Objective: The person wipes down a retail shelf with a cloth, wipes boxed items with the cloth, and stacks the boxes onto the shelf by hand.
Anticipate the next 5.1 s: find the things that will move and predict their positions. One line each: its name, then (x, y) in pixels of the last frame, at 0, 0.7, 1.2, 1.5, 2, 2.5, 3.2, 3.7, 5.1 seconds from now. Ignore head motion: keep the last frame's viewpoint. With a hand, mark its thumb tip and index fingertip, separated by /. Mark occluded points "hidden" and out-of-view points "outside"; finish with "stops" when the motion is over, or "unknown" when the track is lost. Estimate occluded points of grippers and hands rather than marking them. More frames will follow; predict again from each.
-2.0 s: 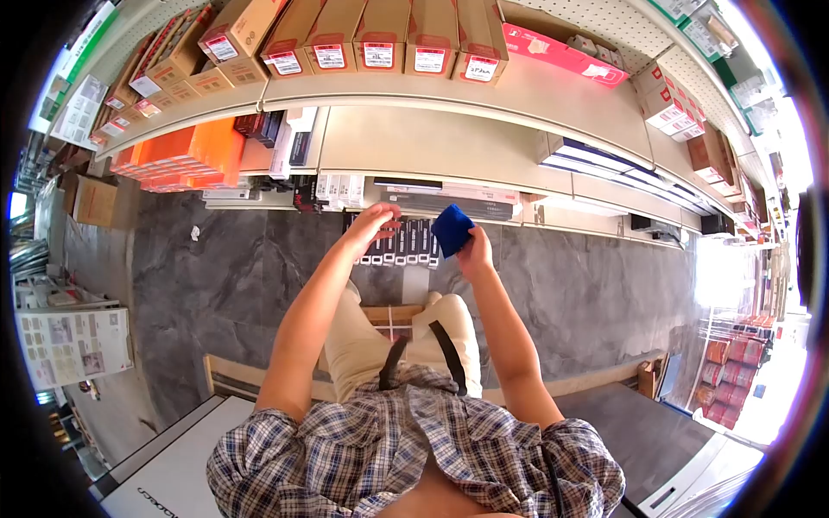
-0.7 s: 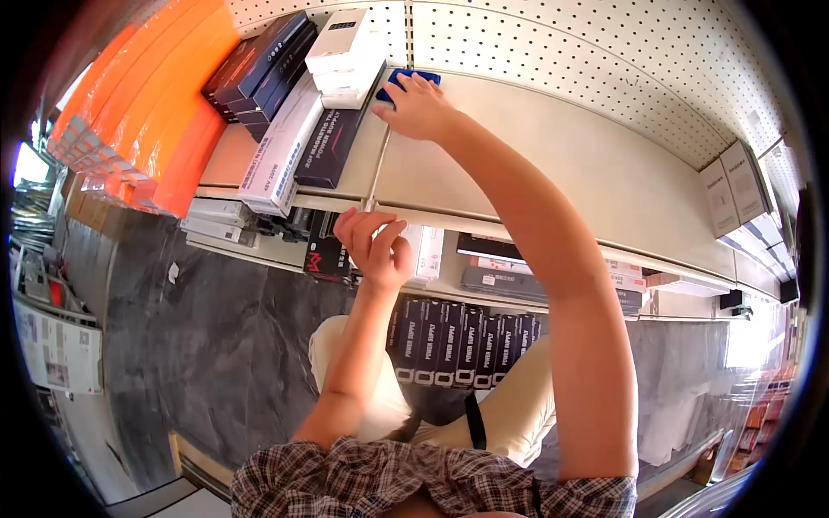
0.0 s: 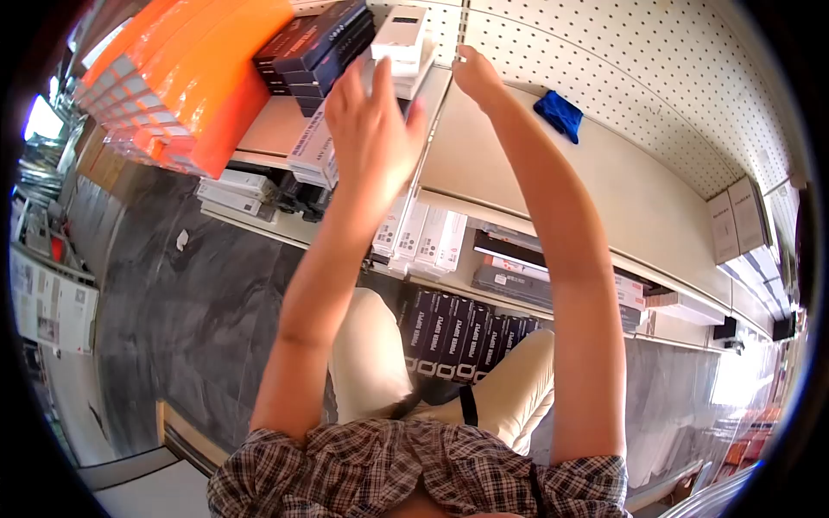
blue cloth: (558, 114) (558, 114) (558, 114) (547, 101) (548, 96) (459, 105) (536, 166) (491, 181) (694, 234)
left hand: (414, 101)/(387, 62) (418, 63)/(383, 42) (442, 88)/(403, 45) (432, 178)/(439, 157) (411, 179)/(421, 160) (405, 177)/(419, 161) (402, 169)/(417, 161) (393, 174)/(416, 163) (597, 194)/(602, 192)
right hand: (456, 62)/(459, 50) (427, 60)/(419, 42) (491, 88)/(498, 69) (530, 106)/(551, 95) (529, 110)/(540, 95) (417, 117)/(433, 97) (510, 188)/(515, 167) (456, 208)/(460, 172) (674, 228)/(686, 221)

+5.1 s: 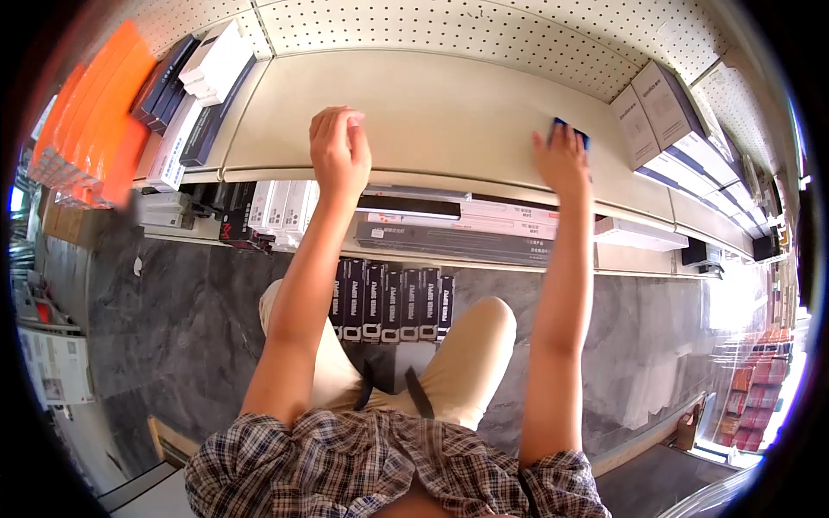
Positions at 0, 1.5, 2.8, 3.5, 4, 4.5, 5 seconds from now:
blue cloth: (569, 133) (474, 59) (610, 127) (586, 124) (621, 160) (638, 193) (609, 182)
left hand: (353, 120)/(359, 115) (351, 125)/(356, 123) (360, 126)/(362, 129) (373, 126)/(372, 128) (486, 149)/(498, 140) (494, 160)/(499, 151) (520, 166)/(520, 162)
right hand: (537, 133)/(562, 123) (449, 70)/(460, 56) (584, 128)/(603, 120) (557, 129)/(573, 114) (598, 164)/(607, 152) (621, 199)/(628, 186) (590, 193)/(594, 177)

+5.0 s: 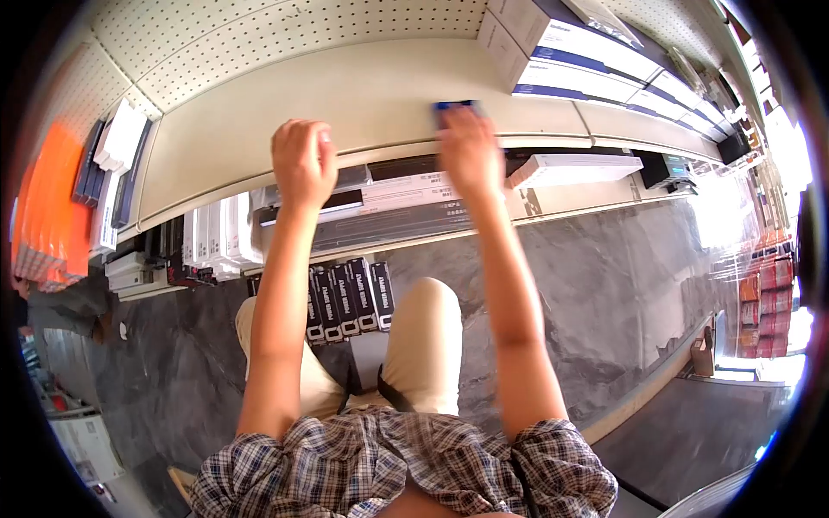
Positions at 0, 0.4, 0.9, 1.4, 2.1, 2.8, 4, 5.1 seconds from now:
blue cloth: (456, 113) (564, 109) (576, 105) (581, 127) (452, 129) (255, 176) (248, 265) (268, 293)
left hand: (325, 135)/(324, 132) (375, 138)/(377, 133) (374, 138)/(374, 138) (371, 143)/(371, 143) (294, 169)/(301, 160) (219, 211)/(222, 204) (239, 289)/(237, 268) (265, 306)/(262, 291)
right hand: (445, 132)/(449, 115) (551, 114)/(551, 104) (572, 109)/(572, 104) (569, 134)/(572, 122) (439, 153)/(440, 130) (240, 191)/(237, 173) (255, 253)/(242, 254) (272, 297)/(268, 281)

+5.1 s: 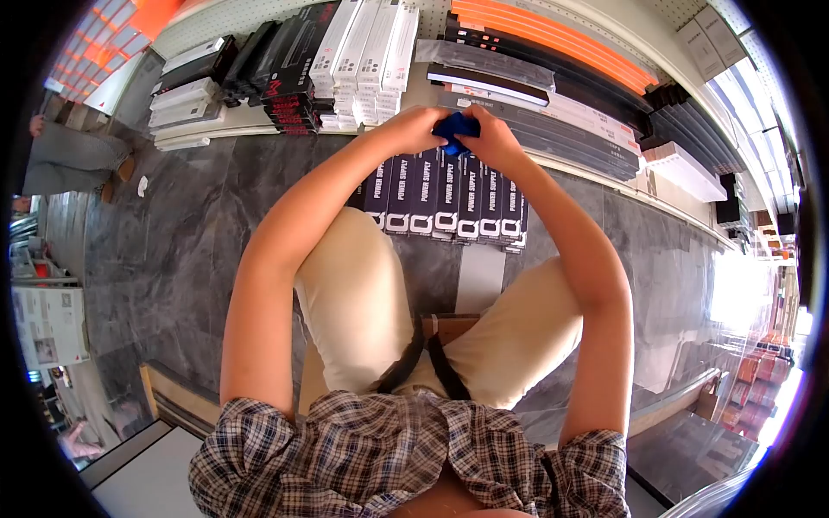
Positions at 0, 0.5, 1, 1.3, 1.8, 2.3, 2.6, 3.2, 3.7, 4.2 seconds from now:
blue cloth: (456, 131) (463, 119) (472, 136) (473, 139) (483, 155) (463, 148) (496, 155) (510, 177) (478, 179) (470, 178)
left hand: (444, 145)/(447, 126) (447, 122)/(453, 108) (452, 150)/(464, 135) (450, 162)/(460, 137) (455, 182)/(463, 155) (431, 166)/(441, 127) (436, 183)/(439, 142) (414, 164)/(413, 133) (397, 164)/(395, 136) (390, 171)/(377, 149)
right hand: (461, 137)/(464, 117) (465, 144)/(466, 114) (479, 158)/(461, 140) (464, 165)/(471, 129) (485, 191)/(482, 155) (474, 177)/(474, 148) (501, 178)/(509, 152) (503, 192)/(511, 180) (476, 190)/(481, 168) (450, 181)/(464, 162)

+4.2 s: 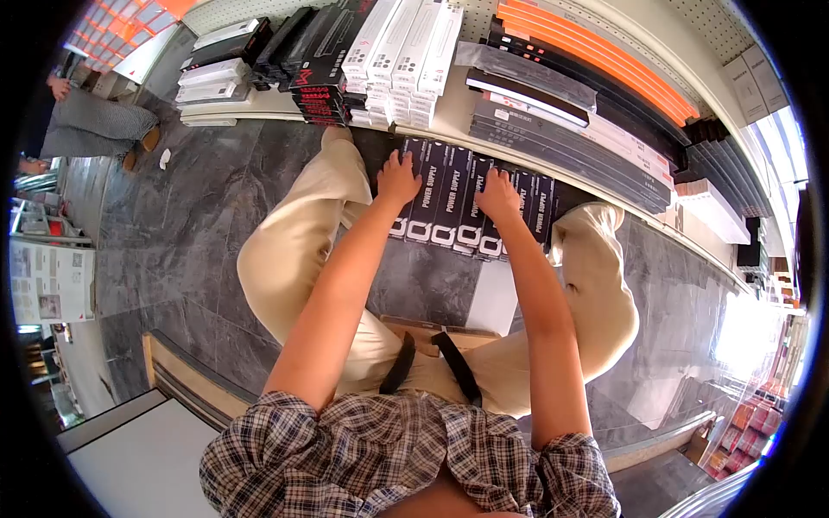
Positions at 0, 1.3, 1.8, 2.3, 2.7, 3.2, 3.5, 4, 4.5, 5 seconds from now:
blue cloth: (499, 192) (507, 224) stops
left hand: (417, 175)/(406, 151) (418, 189)/(408, 160) (407, 198)/(389, 159) (411, 197)/(388, 158) (413, 187)/(386, 162) (401, 186)/(386, 185) (379, 183)/(374, 170) (374, 191)/(368, 207) (386, 202)/(373, 198) (375, 192)/(349, 190)
right hand: (478, 193)/(494, 176) (464, 213)/(468, 209) (458, 219)/(459, 212) (462, 217)/(463, 209) (462, 217)/(463, 208) (451, 212)/(453, 203) (425, 200)/(423, 193) (399, 221)/(396, 212) (410, 214)/(406, 210) (417, 201)/(414, 195)

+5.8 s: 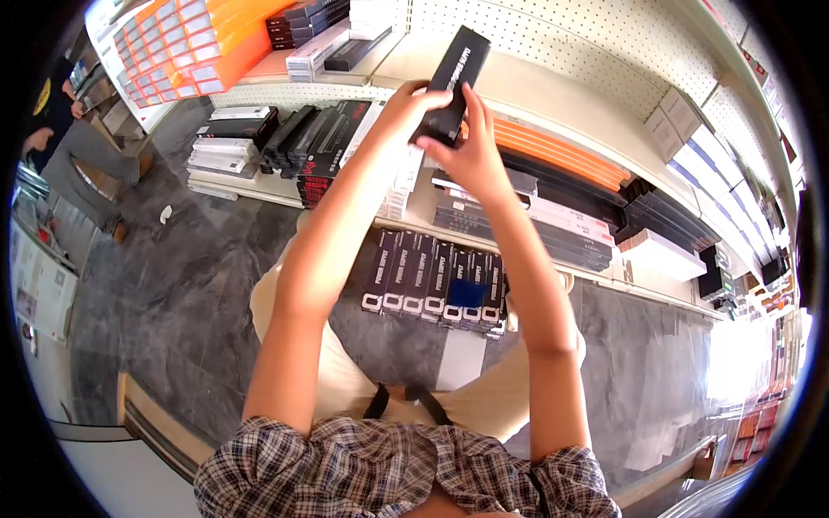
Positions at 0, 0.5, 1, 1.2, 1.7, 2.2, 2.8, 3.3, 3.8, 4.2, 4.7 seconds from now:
black power supply box: (452, 80) (424, 34) (419, 33) (423, 30) (414, 30) (421, 28) (456, 36) (461, 66) (426, 55) (410, 46) (423, 39)
black power supply box: (464, 93) (429, 44) (432, 43) (434, 41) (427, 45) (431, 43) (415, 45) (422, 41) (396, 18) (387, 29) (418, 26)
left hand: (447, 94)/(449, 94) (398, 55)/(386, 48) (418, 72)/(410, 36) (425, 65)/(411, 36) (415, 53)/(395, 34) (428, 44)/(402, 26) (462, 61)/(434, 38) (431, 57)/(409, 37) (389, 38)/(372, 20) (383, 50)/(366, 31) (424, 41)/(402, 34)
right hand: (422, 142)/(467, 88) (411, 65)/(435, 32) (453, 77)/(459, 53) (498, 118)/(498, 97) (519, 152)/(518, 130) (532, 157)/(530, 137) (460, 90)/(469, 66) (445, 91)/(457, 79) (424, 77)/(429, 65) (411, 68)/(410, 58) (501, 128)/(495, 113)

